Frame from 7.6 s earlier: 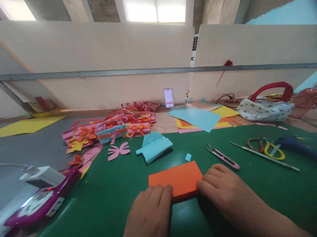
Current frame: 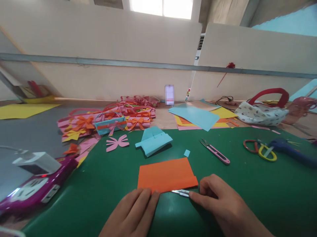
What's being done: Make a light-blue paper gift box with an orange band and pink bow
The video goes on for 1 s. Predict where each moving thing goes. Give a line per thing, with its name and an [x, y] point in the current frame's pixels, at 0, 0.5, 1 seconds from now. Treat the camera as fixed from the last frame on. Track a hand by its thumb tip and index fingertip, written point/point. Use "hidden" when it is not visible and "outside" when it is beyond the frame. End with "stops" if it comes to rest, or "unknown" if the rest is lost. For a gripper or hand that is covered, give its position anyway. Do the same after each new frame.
slim silver craft knife: [187, 194] [193, 185] [198, 186]
right hand: [196, 196]/[199, 201] [201, 184]/[207, 192] [204, 185]/[214, 192]

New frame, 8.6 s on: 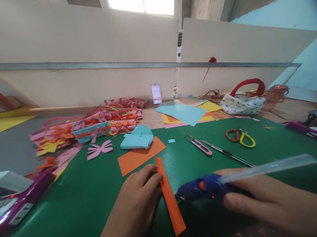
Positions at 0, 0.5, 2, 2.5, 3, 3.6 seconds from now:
dark blue hot glue gun: [200, 193] [186, 160] [194, 182] [223, 158] [247, 140] [244, 134]
left hand: [159, 185]/[165, 181] [159, 183]/[167, 176] [161, 183]/[169, 173] [162, 183]/[169, 172] [163, 183]/[170, 176] [159, 174]/[166, 173]

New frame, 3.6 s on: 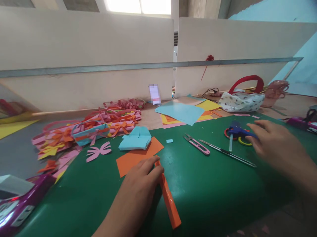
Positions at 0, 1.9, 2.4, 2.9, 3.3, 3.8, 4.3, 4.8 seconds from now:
folded orange paper strip: [167, 193] [164, 202] [156, 210] [162, 199] [155, 154] [159, 147] [154, 146] [145, 139]
right hand: [247, 136]/[247, 129] [192, 197]/[190, 207] [190, 195]/[184, 206] [191, 186]/[178, 184] [162, 155]/[161, 159] [168, 153]/[170, 153] [158, 152]/[161, 158] [157, 148]/[164, 155]

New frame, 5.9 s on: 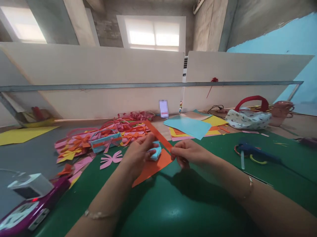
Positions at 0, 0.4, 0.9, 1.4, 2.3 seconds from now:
folded orange paper strip: [159, 138] [154, 156] [186, 144] [172, 146] [155, 142]
left hand: [159, 135]/[158, 139] [142, 134]/[145, 134] [183, 162]/[180, 152] [181, 155]/[176, 160] [174, 153]/[171, 154]
right hand: [170, 153]/[173, 162] [165, 174]/[173, 182] [191, 166]/[191, 181] [259, 179]/[258, 183] [205, 164]/[206, 164]

